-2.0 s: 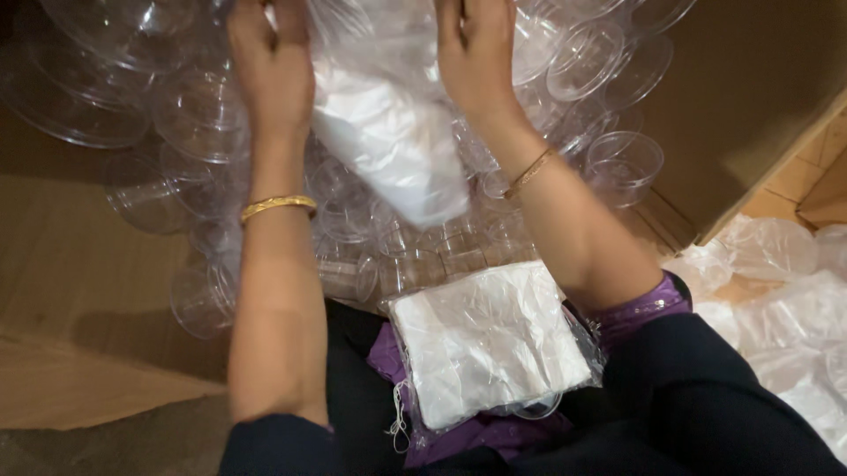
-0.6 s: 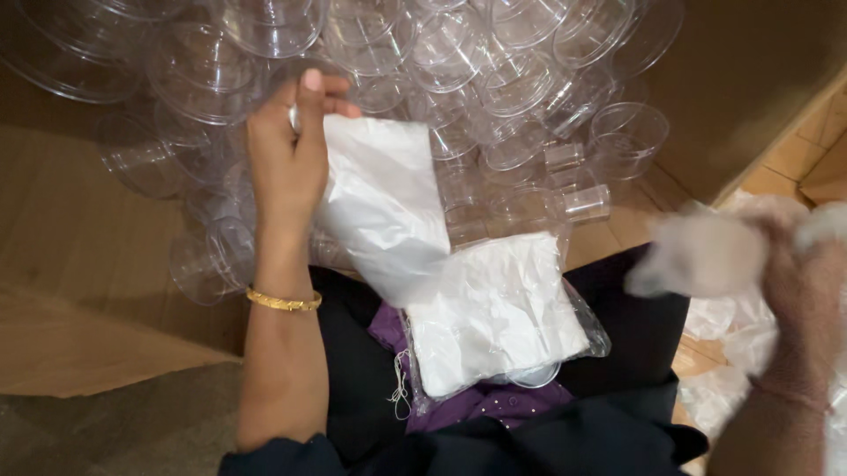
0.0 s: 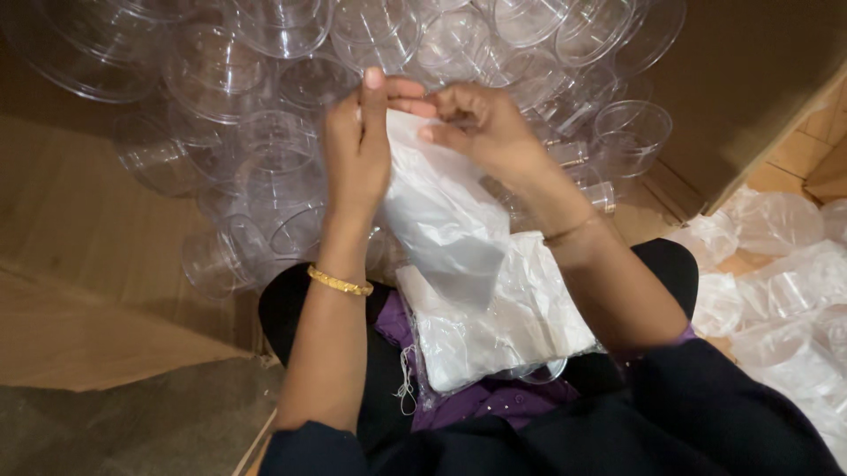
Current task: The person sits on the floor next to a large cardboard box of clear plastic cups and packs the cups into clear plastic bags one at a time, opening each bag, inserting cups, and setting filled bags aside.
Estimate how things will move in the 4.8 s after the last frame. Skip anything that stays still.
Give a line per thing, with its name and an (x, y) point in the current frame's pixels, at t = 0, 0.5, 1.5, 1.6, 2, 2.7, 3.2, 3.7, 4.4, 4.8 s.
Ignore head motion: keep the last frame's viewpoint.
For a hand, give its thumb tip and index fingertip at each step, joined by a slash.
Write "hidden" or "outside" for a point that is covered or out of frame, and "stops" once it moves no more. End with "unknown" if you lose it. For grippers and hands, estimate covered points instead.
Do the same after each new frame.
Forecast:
bunch of white plastic bags: (443, 212) (442, 222) (446, 140) (447, 132) (418, 150) (454, 173) (368, 287) (409, 350) (389, 475) outside
clear plastic cup: hidden hidden hidden hidden outside (476, 67) (475, 366) stops
translucent plastic bag: hidden (428, 142) (459, 42) (462, 32) (461, 63) (482, 114) (524, 255) (557, 234) (503, 407) (459, 331)
left hand: (373, 73)/(414, 92) (394, 117)/(401, 133) unknown
right hand: (426, 126)/(428, 106) (444, 112)/(437, 117) unknown

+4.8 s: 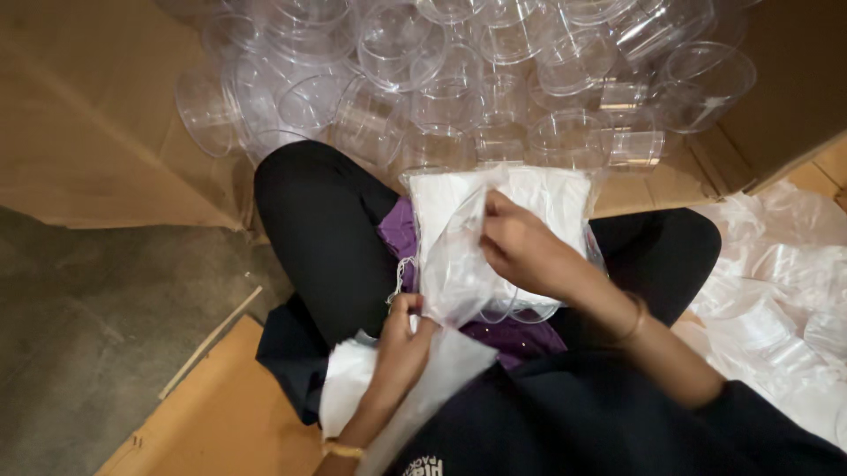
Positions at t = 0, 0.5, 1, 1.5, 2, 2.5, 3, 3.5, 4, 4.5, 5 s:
bunch of white plastic bags: (377, 390) (371, 335) (368, 333) (403, 291) (409, 229) (441, 254) (433, 243) (453, 279) (466, 251) (451, 261) (471, 252)
clear plastic cup: (483, 284) (486, 231) (451, 237) (480, 194) (480, 250) hidden hidden hidden hidden hidden hidden
translucent plastic bag: (457, 264) (485, 227) (479, 257) (494, 240) (480, 263) hidden hidden hidden hidden hidden hidden
clear plastic cup: (633, 148) (633, 148) (633, 148) (633, 148) (633, 148) (633, 148) (634, 120) (552, 102) stops
translucent plastic bag: hidden hidden hidden hidden hidden hidden hidden hidden hidden (497, 204) (548, 192)
left hand: (432, 313)/(427, 304) (419, 220)/(424, 205) (397, 222)/(397, 219) (422, 144)/(421, 138) (508, 129)/(519, 114) (477, 136)/(496, 117) (476, 116)/(475, 115) (504, 118)/(499, 118) (506, 138)/(512, 121) (480, 134)/(468, 161) (494, 138)/(486, 122)
right hand: (486, 247)/(483, 239) (508, 211)/(500, 197) (483, 224)/(479, 217) (542, 178)/(534, 178) (526, 222)/(488, 228) (843, 301)/outside (598, 158)/(672, 99) (497, 228)/(491, 195) (516, 144)/(510, 136) (574, 168)/(544, 176) (587, 86)/(575, 83)

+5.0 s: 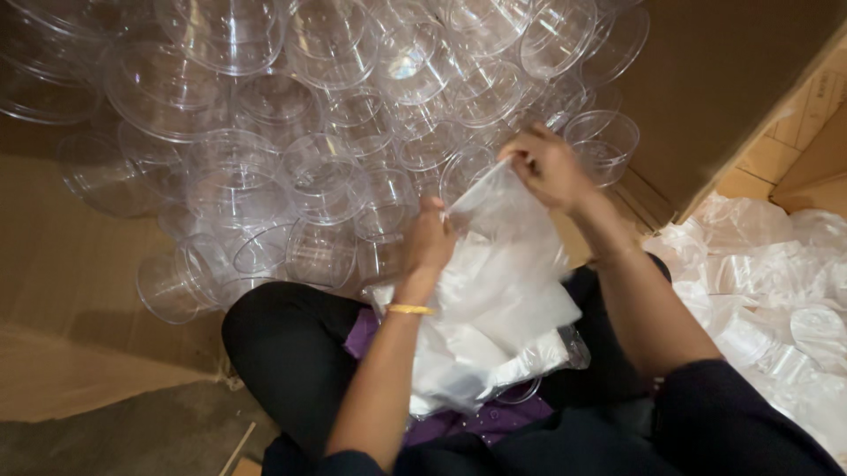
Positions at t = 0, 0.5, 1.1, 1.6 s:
bunch of white plastic bags: (457, 324) (475, 329) (459, 357) (488, 331)
clear plastic cup: (476, 182) (516, 226) (523, 295) hidden
translucent plastic bag: (510, 251) (556, 272) (489, 322) hidden
left hand: (448, 214)/(437, 201) (470, 216)/(462, 219) (532, 198)/(524, 196) (503, 226)/(506, 224)
right hand: (511, 156)/(501, 155) (556, 204)/(547, 205) (566, 240)/(527, 245) (798, 298)/(845, 303)

